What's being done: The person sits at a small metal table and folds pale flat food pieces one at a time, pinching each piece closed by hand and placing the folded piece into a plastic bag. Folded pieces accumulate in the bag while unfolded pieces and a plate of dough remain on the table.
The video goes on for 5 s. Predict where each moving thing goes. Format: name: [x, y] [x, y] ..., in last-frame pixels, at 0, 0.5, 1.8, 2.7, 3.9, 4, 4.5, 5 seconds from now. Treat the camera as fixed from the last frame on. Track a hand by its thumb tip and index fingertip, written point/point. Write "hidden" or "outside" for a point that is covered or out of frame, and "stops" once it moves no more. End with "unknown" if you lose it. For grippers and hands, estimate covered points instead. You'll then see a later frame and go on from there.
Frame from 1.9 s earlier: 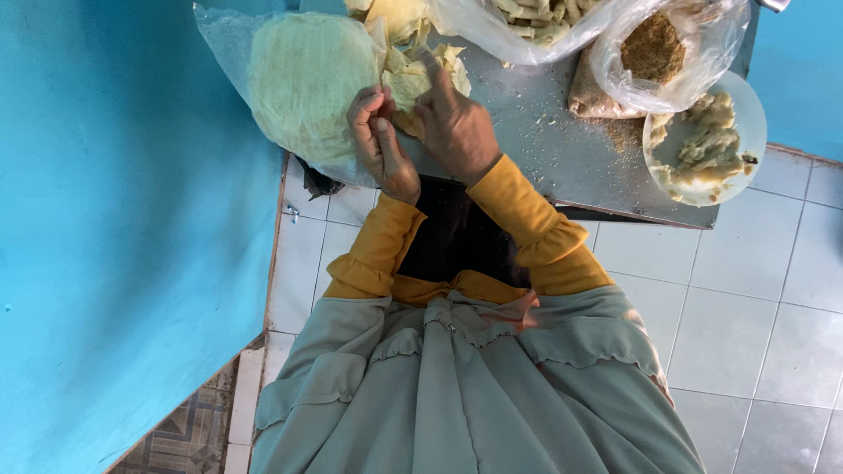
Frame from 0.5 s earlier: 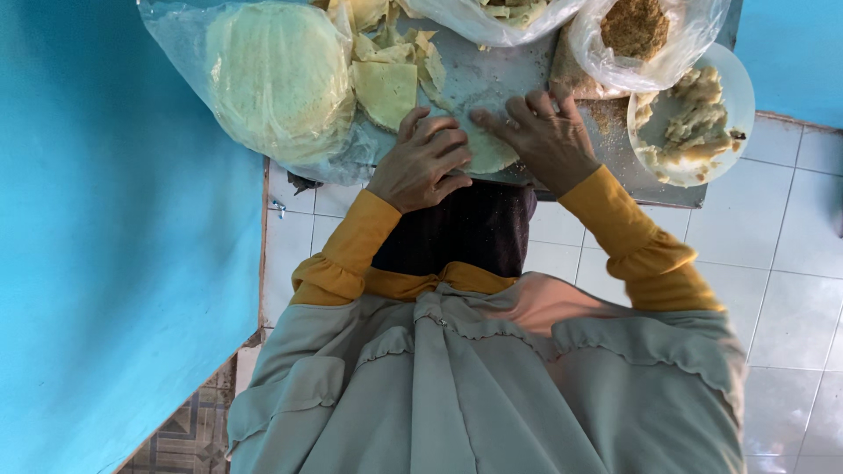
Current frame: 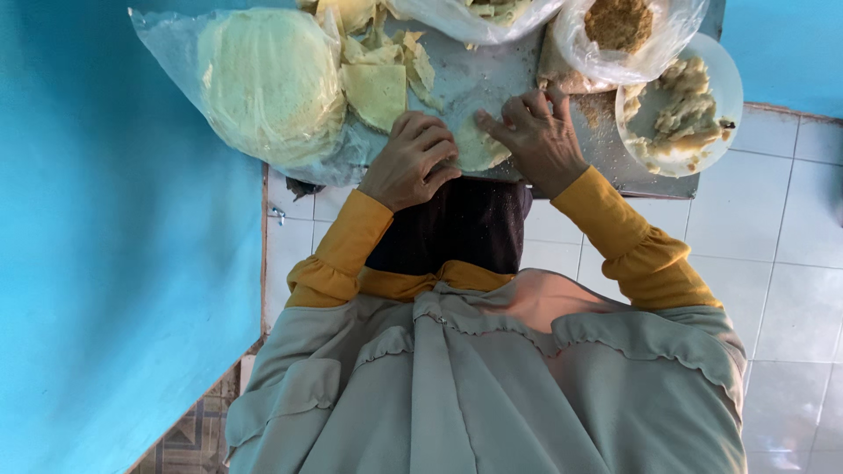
pale triangular pastry wrapper: [478, 144] [491, 148] [475, 149] [465, 150] [472, 142] [476, 152] [474, 140] [477, 124]
left hand: [457, 176]/[450, 159] [465, 167]/[459, 160] [444, 167]/[448, 163] [456, 182]/[461, 168] [470, 155]/[470, 149] [469, 151]/[468, 146] [464, 169]/[467, 156] [479, 140]/[459, 104]
right hand: [509, 141]/[481, 123] [630, 8]/outside [510, 147]/[508, 126] [477, 184]/[475, 136] [481, 147]/[481, 105] [483, 149]/[480, 104] [494, 155]/[487, 126] [486, 146]/[488, 95]

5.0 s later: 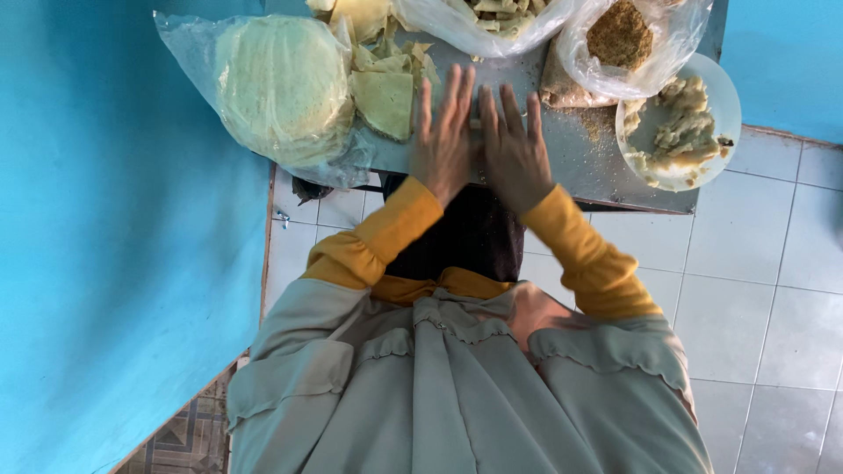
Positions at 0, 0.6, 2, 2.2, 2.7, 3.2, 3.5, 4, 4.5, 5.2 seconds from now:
pale triangular pastry wrapper: hidden hidden [464, 134] [459, 141] [470, 142] [472, 139] [481, 139] [480, 140] [472, 140] [472, 144]
left hand: [478, 141]/[459, 106] [346, 110]/[354, 92] [461, 180]/[462, 159] [463, 183]/[464, 160] [467, 186]/[467, 157] [457, 170]/[457, 162] [455, 168]/[466, 159] [455, 168]/[463, 161] [447, 172]/[457, 161] [449, 171]/[456, 163]
right hand: [484, 147]/[487, 96] [491, 50]/outside [480, 148]/[483, 114] [482, 141]/[482, 116] [545, 79]/[546, 61] [512, 162]/[511, 140] [715, 115]/[691, 87] [686, 108]/[662, 97] [486, 148]/[467, 119] [510, 122]/[467, 99]

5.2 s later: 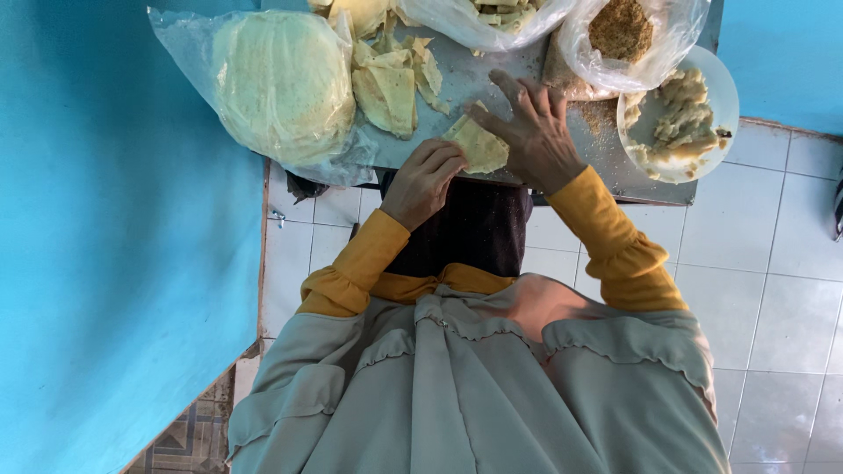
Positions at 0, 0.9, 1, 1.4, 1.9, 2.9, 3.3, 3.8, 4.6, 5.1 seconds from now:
pale triangular pastry wrapper: [478, 145] [475, 138] [477, 137] [476, 137] [474, 137] [478, 131] [469, 123] [473, 134] [470, 131] [471, 127]
left hand: [454, 171]/[462, 164] [452, 170]/[459, 160] [451, 169]/[460, 159] [452, 168]/[460, 159] [455, 169]/[461, 159] [452, 157]/[450, 145] [453, 160]/[449, 151] [445, 159]/[447, 159] [460, 174]/[461, 157] [461, 145]/[463, 139]
right hand: [515, 123]/[474, 101] [475, 102]/[488, 47] [488, 100]/[478, 70] [496, 134]/[469, 121] [517, 140]/[479, 136] [600, 11]/[613, 2] [466, 149]/[469, 137] [504, 169]/[485, 150] [487, 168]/[487, 130] [478, 142]/[489, 77]

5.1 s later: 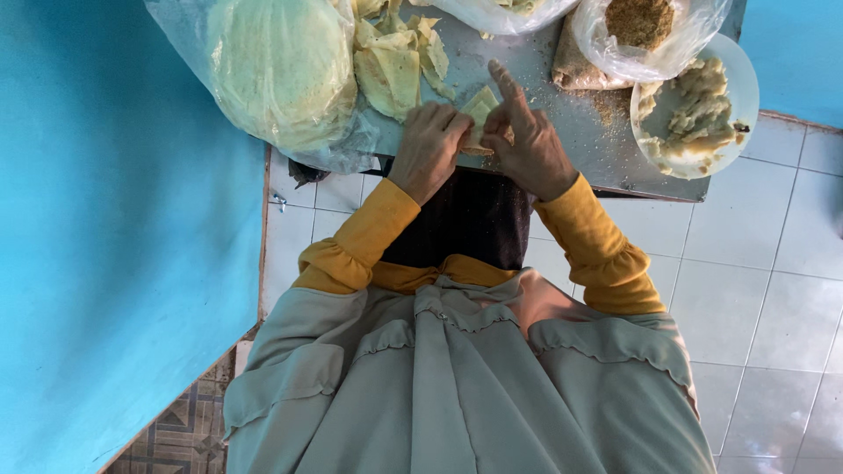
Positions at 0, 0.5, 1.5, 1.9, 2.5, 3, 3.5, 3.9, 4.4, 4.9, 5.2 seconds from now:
pale triangular pastry wrapper: hidden hidden hidden hidden [481, 133] [481, 133] [494, 118] [493, 114] [484, 125] [488, 129] [483, 124]
left hand: [467, 137]/[469, 130] [468, 142]/[471, 134] [469, 141]/[474, 126] [466, 141]/[472, 124] [454, 139]/[473, 74] [460, 136]/[452, 129] [472, 126]/[457, 108] [467, 120]/[457, 105] [460, 129]/[453, 111] [467, 153]/[476, 138] [469, 149]/[476, 130]
right hand: [485, 134]/[499, 65] [493, 137]/[496, 84] [493, 125]/[498, 82] [496, 130]/[495, 99] [510, 140]/[502, 86] [490, 85]/[496, 28] outside outside [514, 139]/[497, 120] [516, 132]/[518, 95] [505, 135]/[497, 100]

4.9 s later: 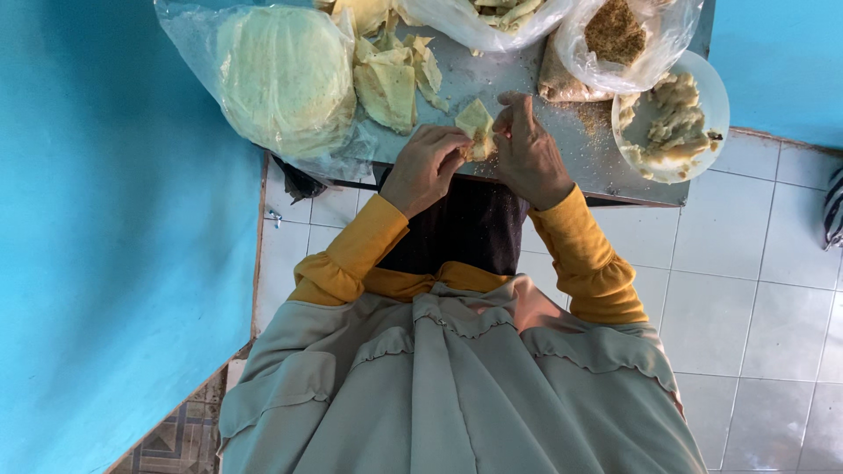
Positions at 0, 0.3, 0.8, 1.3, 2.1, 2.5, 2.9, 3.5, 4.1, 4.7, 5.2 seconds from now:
pale triangular pastry wrapper: [477, 132] [472, 127] [477, 112] [476, 120] [479, 103] [474, 101] [477, 85] hidden hidden hidden hidden
pale triangular pastry wrapper: hidden hidden hidden hidden hidden hidden hidden hidden [462, 101] [499, 134] [506, 130]
left hand: [458, 156]/[466, 141] [460, 152]/[466, 135] [462, 132]/[469, 117] [472, 118]/[467, 108] [466, 120]/[470, 103] [464, 130]/[464, 107] [475, 88]/[474, 37] [360, 78]/[366, 55] [439, 123]/[435, 96] [490, 145]/[477, 130] [502, 126]/[494, 121]
right hand: [503, 136]/[504, 102] [492, 138]/[485, 105] [479, 118]/[478, 78] [484, 118]/[485, 63] [488, 104]/[498, 54] [483, 115]/[488, 79] [496, 107]/[492, 56] [471, 32]/outside [493, 98]/[491, 88] [517, 121]/[519, 95] [521, 131]/[534, 86]

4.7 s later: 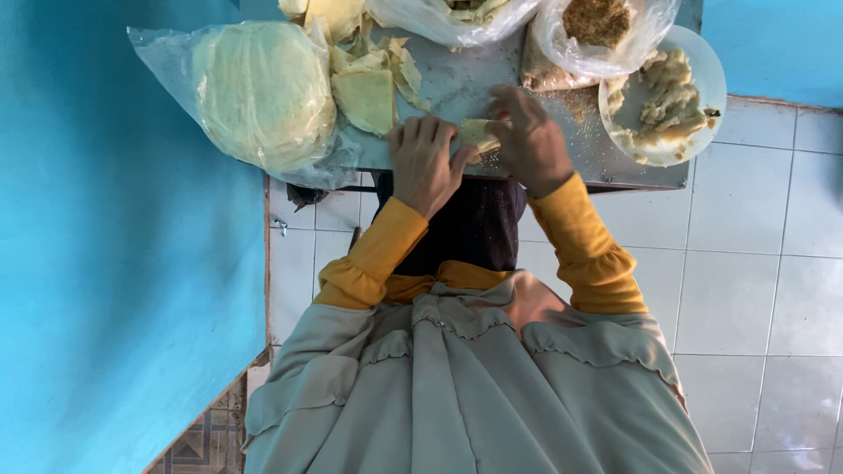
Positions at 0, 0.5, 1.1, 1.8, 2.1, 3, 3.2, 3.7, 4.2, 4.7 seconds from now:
pale triangular pastry wrapper: [478, 137] [482, 133] [475, 123] [467, 129] [463, 129] [471, 127] [467, 125] [447, 136] [464, 133] [460, 129]
left hand: [470, 148]/[455, 134] [478, 130]/[471, 125] [456, 156]/[451, 138] [442, 163]/[447, 152] [442, 160]/[446, 150] [441, 138]/[429, 128] [440, 140]/[425, 129] [433, 139]/[421, 135] [442, 138]/[430, 134] [446, 154]/[455, 139]
right hand: [495, 121]/[493, 96] [498, 133]/[505, 86] [666, 95]/[646, 58] [539, 102]/[501, 87] [504, 122]/[464, 100] outside [585, 9]/outside [451, 122]/[457, 118] [496, 125]/[491, 112] [485, 127]/[475, 101]

